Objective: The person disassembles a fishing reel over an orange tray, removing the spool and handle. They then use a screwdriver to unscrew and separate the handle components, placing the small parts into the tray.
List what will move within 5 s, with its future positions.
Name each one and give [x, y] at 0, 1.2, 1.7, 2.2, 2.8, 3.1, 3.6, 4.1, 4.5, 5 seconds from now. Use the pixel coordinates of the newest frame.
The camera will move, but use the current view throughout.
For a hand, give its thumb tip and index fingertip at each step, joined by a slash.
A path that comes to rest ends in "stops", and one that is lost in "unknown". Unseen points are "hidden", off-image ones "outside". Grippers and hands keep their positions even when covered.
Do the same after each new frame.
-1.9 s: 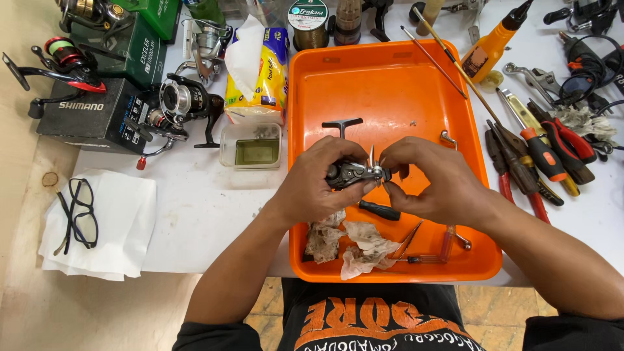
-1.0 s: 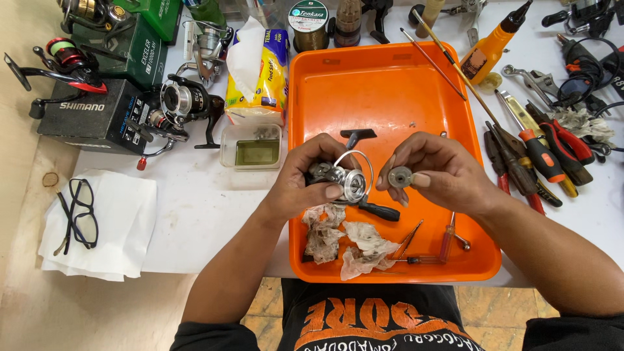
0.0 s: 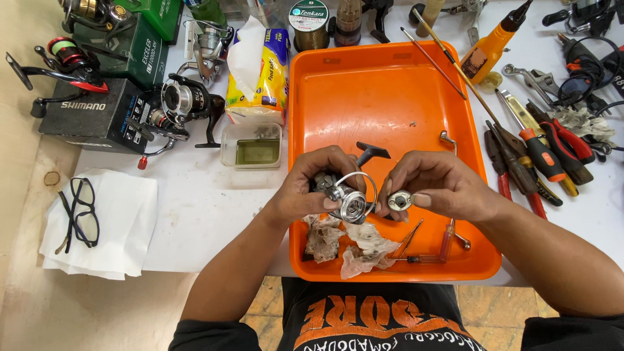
grey spinning fishing reel body: [335, 191] [334, 198] [336, 200] [348, 209] [347, 201] stops
small round drag knob: [400, 200] [398, 203] [397, 197] [401, 189] [394, 164] [394, 160] [396, 162] [398, 163] [396, 159] [402, 160]
silver reel spool: [352, 206] [336, 213] [347, 219] [367, 223] hidden hidden hidden hidden hidden hidden
left hand: [331, 207]/[350, 182] [317, 202]/[346, 189] [326, 215]/[360, 197] [361, 225]/[392, 176] [361, 206]/[393, 168] [360, 202]/[393, 165] [356, 202]/[388, 160] [358, 202]/[390, 162] [359, 199]/[393, 165] [360, 205]/[390, 165]
right hand: [418, 202]/[389, 190] [415, 203]/[391, 188] [412, 195]/[389, 184] [411, 181]/[392, 174] [404, 164]/[384, 157] [405, 161]/[385, 153] [410, 156]/[392, 148] [411, 160]/[395, 148] [410, 154]/[395, 145] [415, 155]/[397, 146]

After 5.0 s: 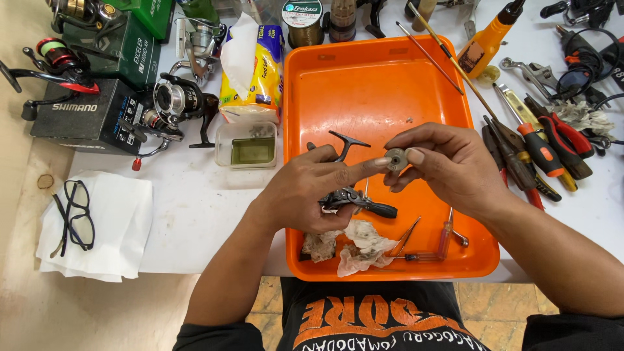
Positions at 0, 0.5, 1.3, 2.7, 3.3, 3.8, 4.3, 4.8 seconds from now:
grey spinning fishing reel body: [340, 199] [342, 197] [340, 170] [337, 171] [348, 165] [351, 179] [345, 183] [332, 193]
silver reel spool: hidden hidden [359, 173] [408, 154] [431, 160] [444, 144] [438, 191] [412, 232]
left hand: [355, 205]/[383, 164] [354, 200]/[381, 159] [347, 153]/[355, 113] [317, 146]/[343, 125] [352, 185]/[353, 131] [367, 202]/[361, 157] [351, 211]/[338, 155] [337, 189]/[343, 150]
right hand: [409, 154]/[391, 145] [404, 160]/[389, 148] [386, 161]/[392, 157] [431, 144]/[392, 152] [458, 158]/[419, 149] [467, 130]/[415, 155] [462, 188]/[418, 181] [435, 235]/[400, 217]

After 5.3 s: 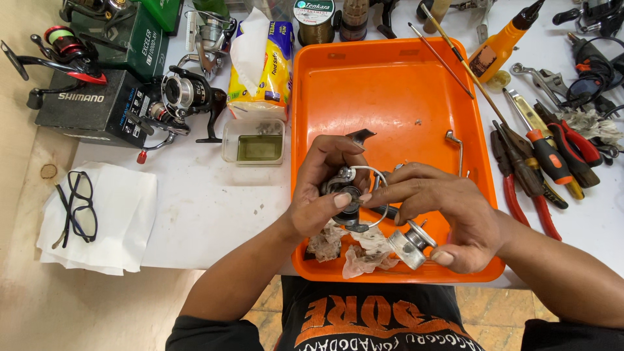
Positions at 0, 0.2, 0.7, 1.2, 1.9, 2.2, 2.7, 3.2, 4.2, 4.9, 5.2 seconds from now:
grey spinning fishing reel body: [345, 198] [343, 202] [349, 199] [349, 195] [353, 185] [355, 187] [355, 188] [355, 189] [357, 191] [355, 189] [343, 195]
silver reel spool: [411, 244] [404, 253] [391, 256] [391, 257] [434, 146] [436, 158] [434, 176] [428, 175] [429, 171] [423, 148] [406, 142]
left hand: [348, 195]/[356, 155] [342, 198]/[358, 154] [357, 199]/[364, 156] [354, 193]/[363, 150] [351, 187]/[357, 133] [353, 191]/[358, 134] [355, 192]/[360, 135] [351, 190]/[360, 136] [345, 183]/[361, 136] [337, 180]/[356, 136] [321, 166]/[350, 136]
right hand: [433, 255]/[401, 224] [428, 265]/[396, 229] [409, 279]/[393, 233] [408, 282]/[399, 237] [453, 128]/[413, 154] [449, 137]/[412, 167] [441, 148]/[408, 182] [432, 148]/[404, 182] [430, 145]/[411, 184] [451, 131]/[412, 143] [408, 136]/[413, 133]

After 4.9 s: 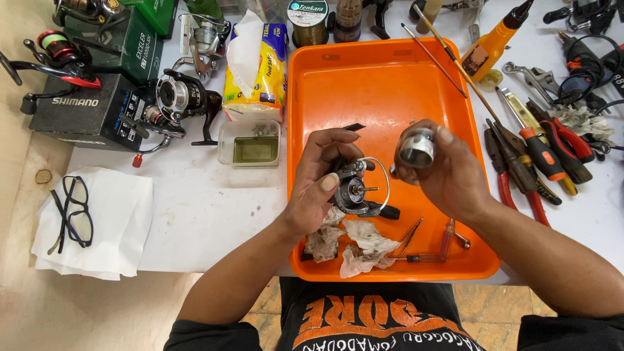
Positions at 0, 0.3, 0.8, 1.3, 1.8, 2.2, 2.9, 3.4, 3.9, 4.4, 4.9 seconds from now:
grey spinning fishing reel body: [350, 189] [338, 196] [337, 202] [347, 200] [363, 191] [377, 184] [377, 151] [378, 158] [345, 141] [367, 144] [362, 141]
silver reel spool: [416, 148] [400, 143] [398, 146] [398, 144] [398, 144] [398, 144] hidden hidden hidden hidden hidden
left hand: [331, 180]/[350, 138] [316, 168]/[344, 137] [317, 175]/[352, 147] [334, 176]/[356, 150] [339, 190]/[351, 151] [360, 170]/[385, 149] [359, 162]/[360, 126] [361, 171]/[363, 147] [368, 165]/[349, 132] [365, 168]/[365, 139] [363, 167]/[363, 140]
right hand: [444, 131]/[406, 143] [402, 137]/[407, 133] [395, 150]/[407, 123] [380, 194]/[379, 169] [385, 171]/[404, 185] [411, 164]/[406, 173] [407, 123]/[411, 150] [420, 123]/[413, 155] [379, 158]/[369, 174] [382, 148]/[382, 174] [381, 164]/[378, 161]

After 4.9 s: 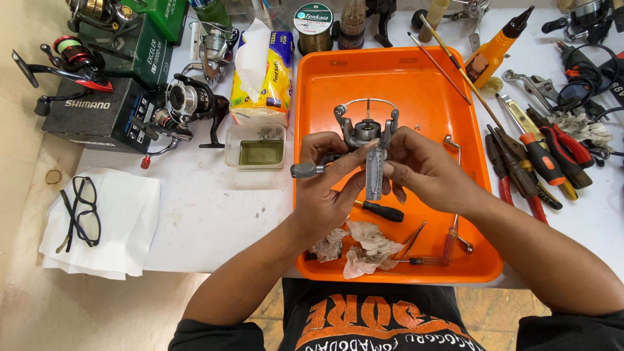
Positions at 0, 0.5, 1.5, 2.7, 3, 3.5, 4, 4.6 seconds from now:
grey spinning fishing reel body: [367, 142] [374, 150] [375, 151] [376, 152] [375, 151] [374, 149] [378, 151] [373, 146]
left hand: [368, 167]/[368, 140] [373, 175]/[376, 149] [377, 174]/[381, 146] [377, 176]/[383, 151] [378, 175]/[383, 150] [377, 173]/[382, 149] [379, 176]/[386, 151] [375, 172]/[378, 143]
right hand: [384, 165]/[382, 162] [390, 162]/[373, 158] [389, 183]/[370, 163] [389, 168]/[367, 155] [389, 175]/[369, 161] [389, 164]/[384, 169] [386, 164]/[385, 167] [388, 164]/[388, 160]

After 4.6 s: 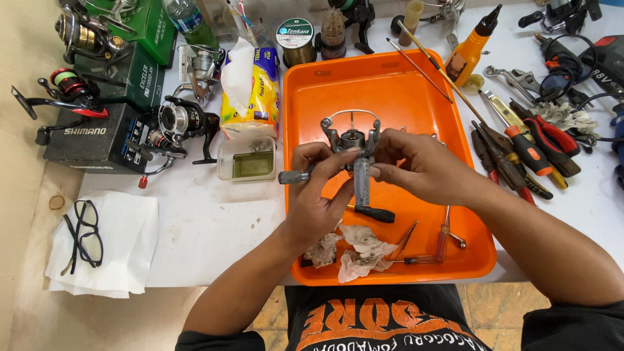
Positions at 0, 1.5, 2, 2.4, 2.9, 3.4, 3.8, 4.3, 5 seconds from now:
grey spinning fishing reel body: [353, 151] [356, 154] [355, 154] [355, 153] [356, 152] [345, 147] [350, 145] [350, 100] [335, 101]
small handle screw cap: hidden hidden hidden hidden hidden [365, 157] [369, 153] [383, 108] [383, 116]
left hand: [356, 176]/[355, 148] [356, 181]/[352, 154] [356, 181]/[352, 154] [357, 180]/[353, 155] [356, 179]/[353, 155] [359, 171]/[344, 147] [356, 172]/[342, 147] [351, 123]/[346, 96] [343, 122]/[332, 103]
right hand: [370, 167]/[371, 163] [371, 168]/[370, 172] [372, 175]/[364, 160] [372, 165]/[363, 164] [370, 164]/[366, 166] [371, 158]/[364, 168] [366, 143]/[367, 175] [378, 105]/[377, 113] [387, 108]/[376, 129]

